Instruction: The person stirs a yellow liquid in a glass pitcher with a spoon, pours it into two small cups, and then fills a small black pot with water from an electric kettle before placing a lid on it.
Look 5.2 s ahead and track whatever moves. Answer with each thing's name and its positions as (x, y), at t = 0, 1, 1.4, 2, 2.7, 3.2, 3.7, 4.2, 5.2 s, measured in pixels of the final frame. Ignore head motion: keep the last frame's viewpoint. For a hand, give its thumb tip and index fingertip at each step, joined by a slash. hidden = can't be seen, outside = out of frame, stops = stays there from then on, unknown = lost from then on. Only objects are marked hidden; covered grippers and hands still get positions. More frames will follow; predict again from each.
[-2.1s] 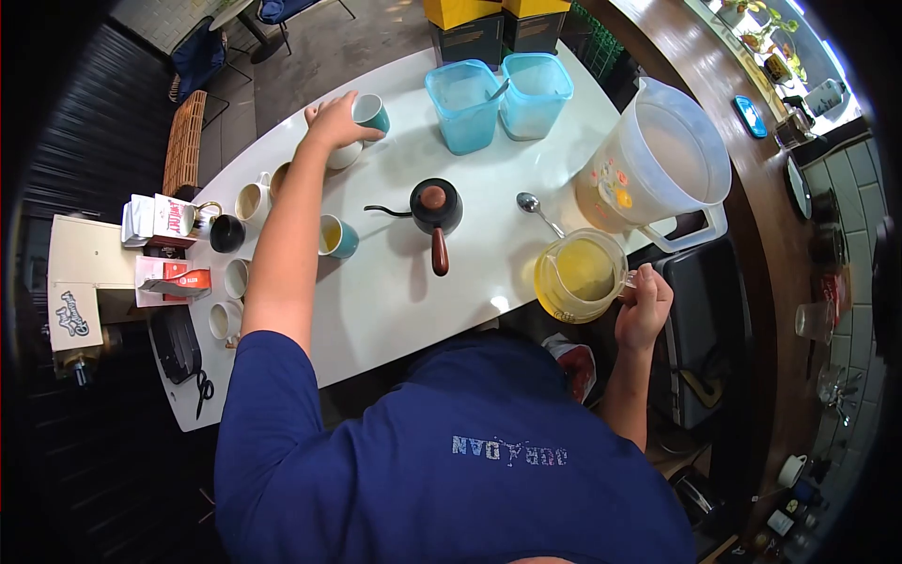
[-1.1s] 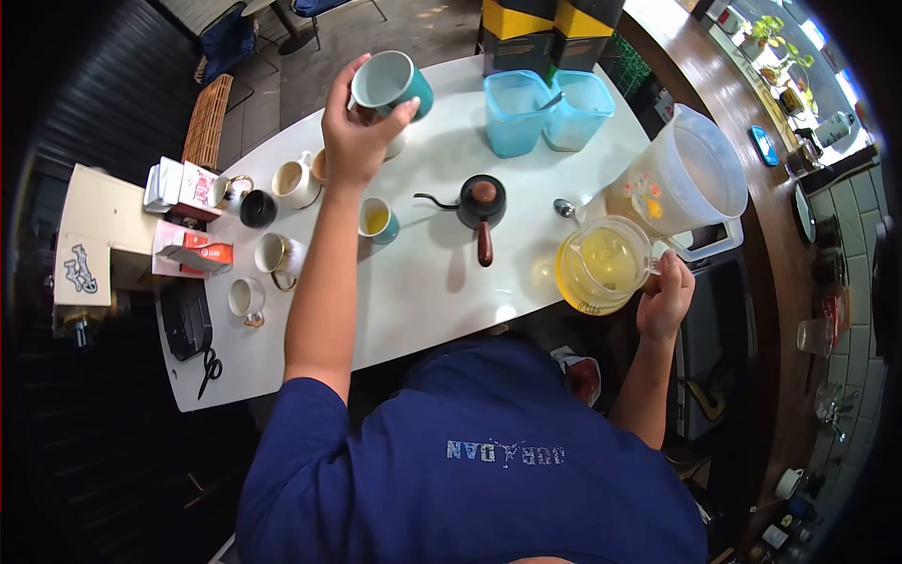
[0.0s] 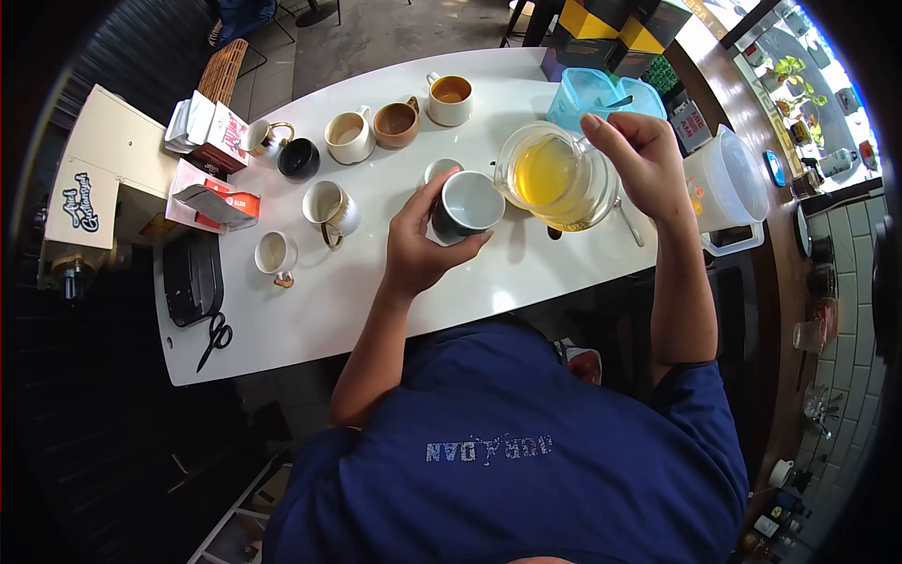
teal cup with white interior: (468, 206) (466, 208) (470, 208) (474, 209) (484, 211) (487, 211) (487, 211) (489, 211) (496, 216)
small glass pitcher: (561, 178) (536, 181) (536, 183) (540, 183) (546, 186) (550, 188) (549, 188) (552, 191) (558, 196)
left hand: (481, 236)/(454, 169) (481, 231)/(457, 175) (485, 232)/(461, 178) (490, 230)/(466, 179) (495, 237)/(475, 180) (498, 238)/(479, 180) (499, 237)/(479, 180) (500, 237)/(483, 180) (507, 241)/(489, 186)
right hand: (584, 114)/(609, 154) (540, 127)/(599, 153) (536, 131)/(590, 155) (538, 132)/(594, 157) (546, 136)/(599, 161) (549, 138)/(598, 163) (548, 139)/(599, 164) (551, 142)/(602, 166) (558, 149)/(610, 176)

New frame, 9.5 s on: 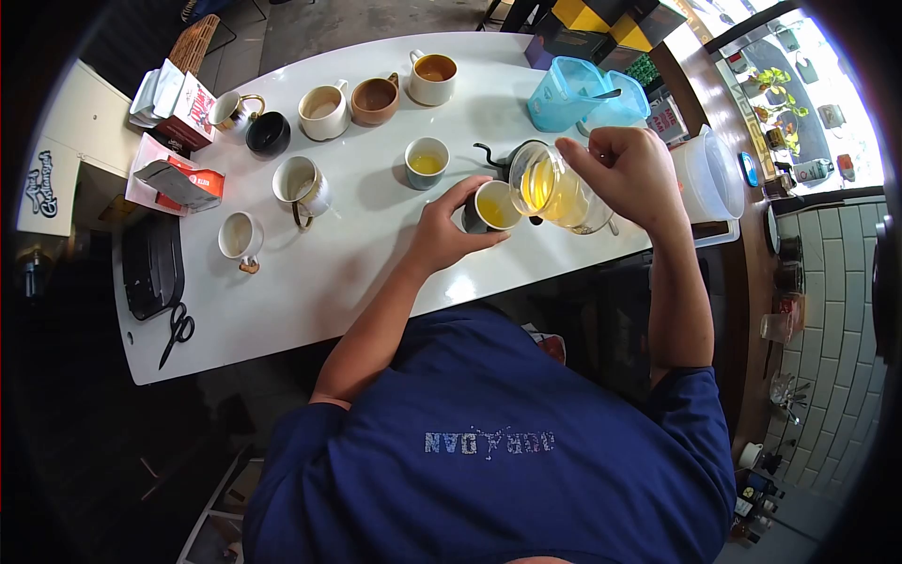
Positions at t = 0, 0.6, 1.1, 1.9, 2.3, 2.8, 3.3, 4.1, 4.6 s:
teal cup with white interior: (493, 207) (492, 206) (433, 215) (459, 214) (465, 213) (473, 211) (448, 217) (389, 195) (381, 184)
small glass pitcher: (560, 186) (560, 183) (567, 175) (600, 220) (590, 220) stops
left hand: (502, 235)/(489, 176) (499, 233)/(488, 175) (452, 233)/(425, 190) (475, 230)/(446, 191) unknown
right hand: (564, 142)/(612, 171) (568, 140)/(611, 169) (619, 136)/(617, 166) (639, 233)/(623, 256) (626, 233)/(611, 255) (619, 230)/(606, 252) (617, 232)/(597, 245) (585, 237)/(593, 240) (493, 222)/(504, 204)

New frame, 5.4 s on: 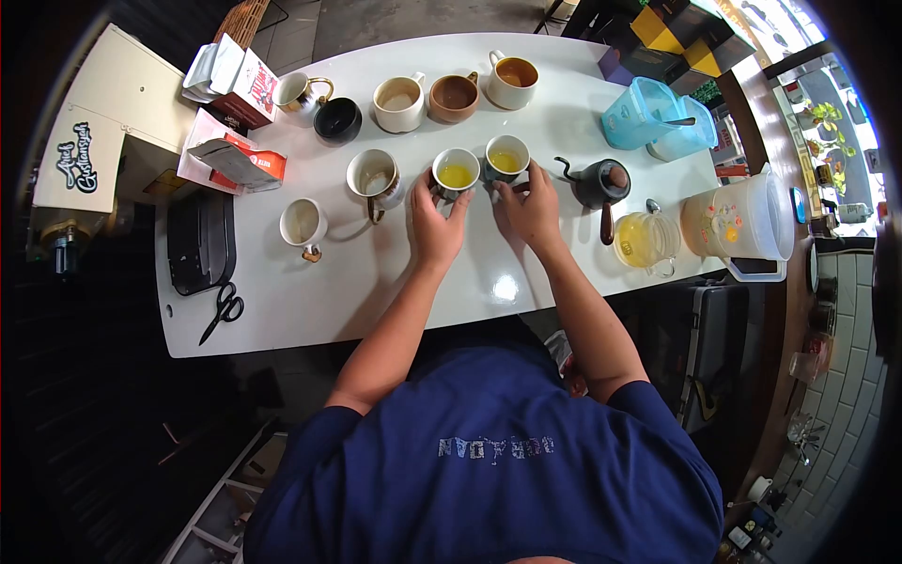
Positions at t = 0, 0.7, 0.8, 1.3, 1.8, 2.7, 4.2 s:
teal cup with white interior: (455, 173) (455, 155) stops
black lid with wooden knob: (615, 178) (615, 178) (615, 178) (615, 178) (615, 178) (622, 167) (659, 185)
left hand: (470, 187)/(436, 164) (472, 196)/(433, 172) (478, 205)/(441, 181) (482, 202)/(449, 182) (482, 206)/(458, 189) (497, 199)/(484, 188) (602, 205)/(598, 215)
right hand: (498, 183)/(522, 153) (567, 209)/(580, 191) (606, 207)/(624, 191) (596, 192)/(634, 156) (591, 197)/(633, 163) (618, 172)/(627, 161) (667, 186)/(671, 172)

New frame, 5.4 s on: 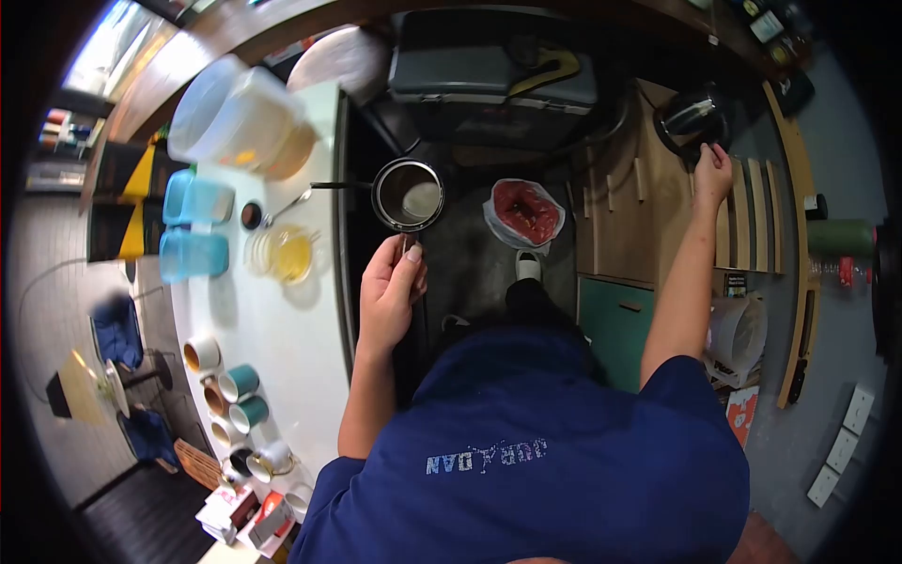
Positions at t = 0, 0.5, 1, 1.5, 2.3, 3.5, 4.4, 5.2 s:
small black gooseneck pot: (407, 195) (590, 98) (589, 98) (575, 90) (493, 102) (469, 135) (473, 137) (482, 137)
steel and black electric kettle: (691, 121) (697, 117) (698, 115) (707, 123) (600, 117) (580, 127) (586, 132) (591, 134)
left hand: (417, 245)/(425, 244) (590, 130)/(591, 139) (592, 126)/(592, 135) (571, 118)/(571, 130) (484, 136)/(475, 157) (464, 167)/(463, 181) (470, 168)/(466, 185) (480, 169)/(475, 179)
right hand: (698, 136)/(712, 140) (712, 129)/(709, 143) (715, 135)/(713, 143) (738, 152)/(739, 157) (659, 112)/(668, 97) (619, 99)/(630, 85) (626, 106)/(636, 92) unknown

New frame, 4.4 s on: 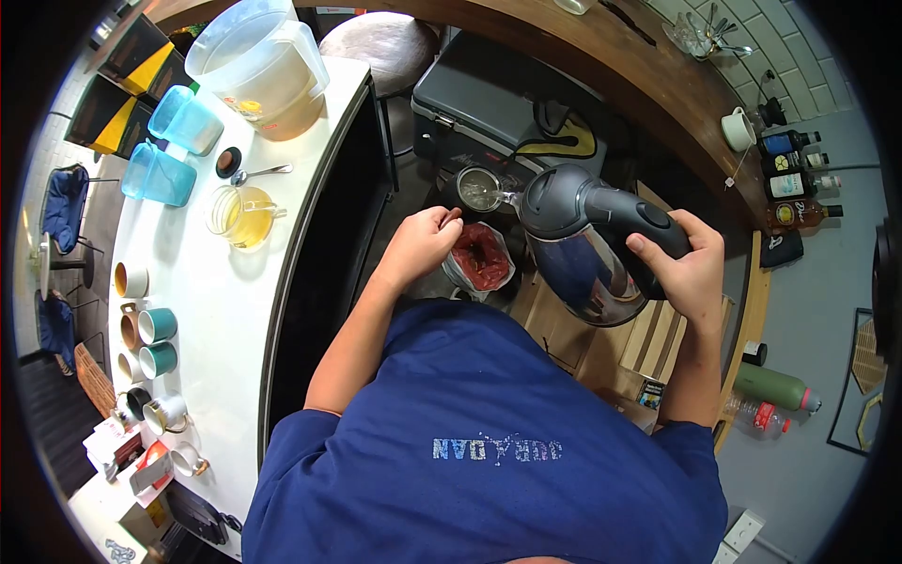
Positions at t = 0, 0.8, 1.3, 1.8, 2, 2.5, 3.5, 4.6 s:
small black gooseneck pot: (474, 189) (481, 192) (484, 193) (486, 193) (488, 193) (490, 193) (497, 197) (540, 209)
steel and black electric kettle: (582, 240) (585, 244) (587, 246) (589, 245) (591, 246) (597, 243) (597, 251) (618, 273)
left hand: (457, 218)/(445, 229) (465, 222)/(455, 226) (468, 223)/(458, 227) (469, 221)/(460, 224) (472, 221)/(462, 225) (474, 221)/(462, 229) (479, 223)/(466, 233) (522, 235)/(506, 244)

